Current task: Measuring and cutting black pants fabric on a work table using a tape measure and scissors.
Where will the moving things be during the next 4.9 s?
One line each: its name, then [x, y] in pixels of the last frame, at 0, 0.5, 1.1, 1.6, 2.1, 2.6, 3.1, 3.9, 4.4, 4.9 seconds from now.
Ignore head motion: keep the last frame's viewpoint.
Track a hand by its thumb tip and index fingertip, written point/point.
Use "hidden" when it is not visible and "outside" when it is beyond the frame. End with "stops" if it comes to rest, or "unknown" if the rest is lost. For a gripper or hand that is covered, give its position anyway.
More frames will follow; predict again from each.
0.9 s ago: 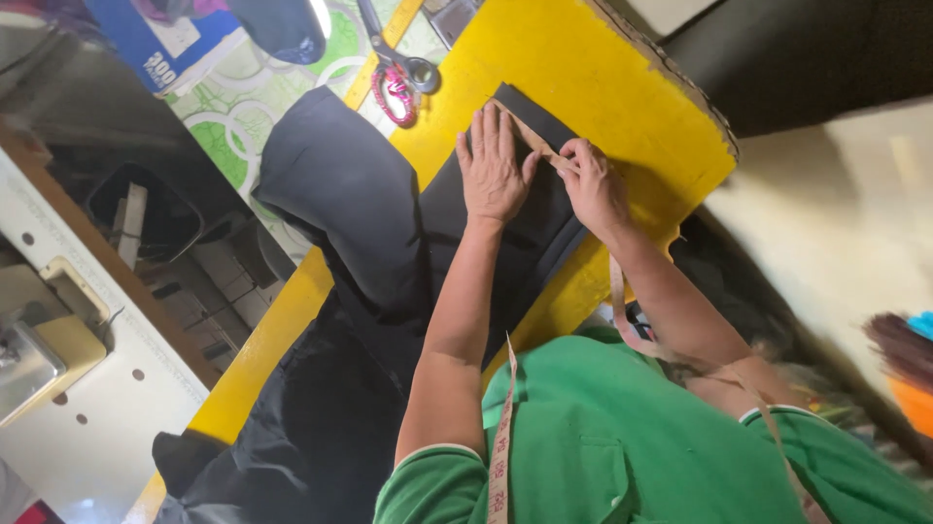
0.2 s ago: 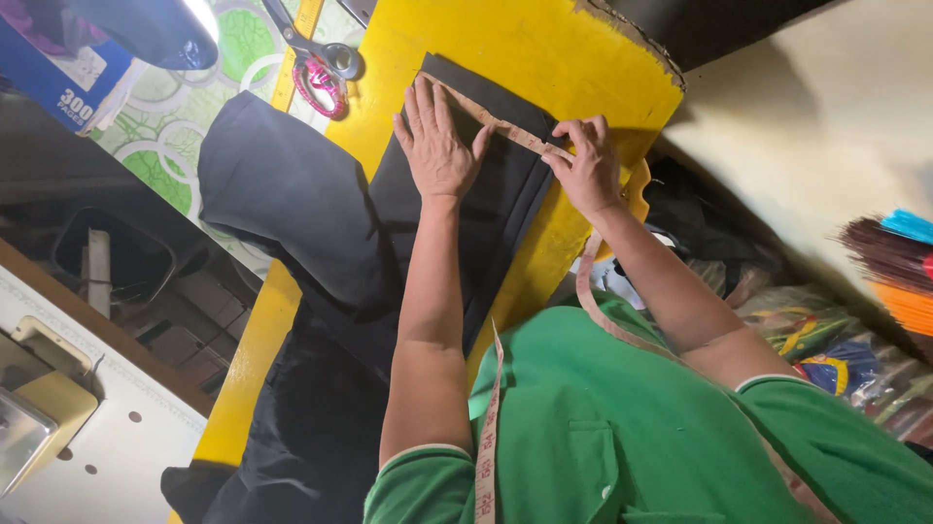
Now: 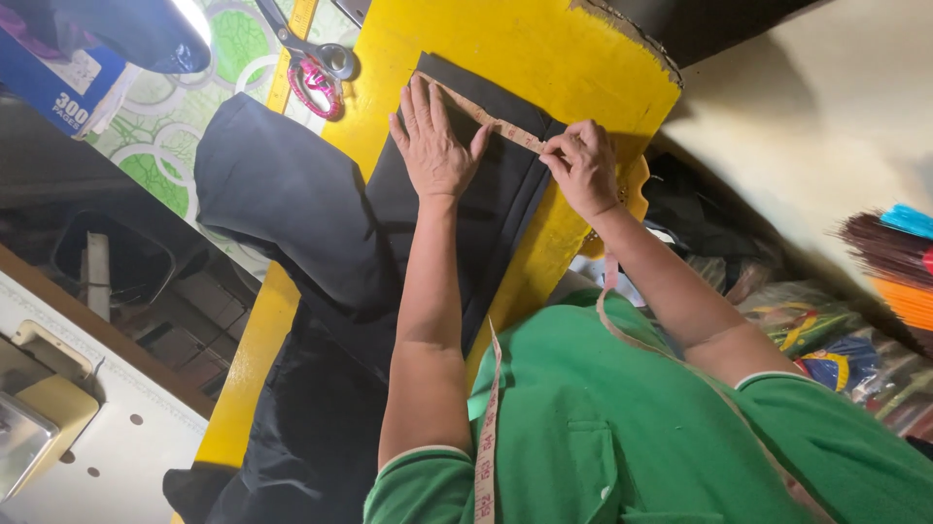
left hand: [492, 124]/[431, 82] [493, 124]/[433, 82] [493, 125]/[434, 82] [490, 125]/[431, 81] [490, 124]/[434, 82] [450, 110]/[435, 88] [467, 114]/[440, 87] [462, 113]/[435, 83] [457, 114]/[437, 86] [460, 121]/[437, 85]
right hand: [541, 152]/[549, 151] [553, 163]/[543, 150] [545, 186]/[534, 156] [544, 190]/[534, 153] stops

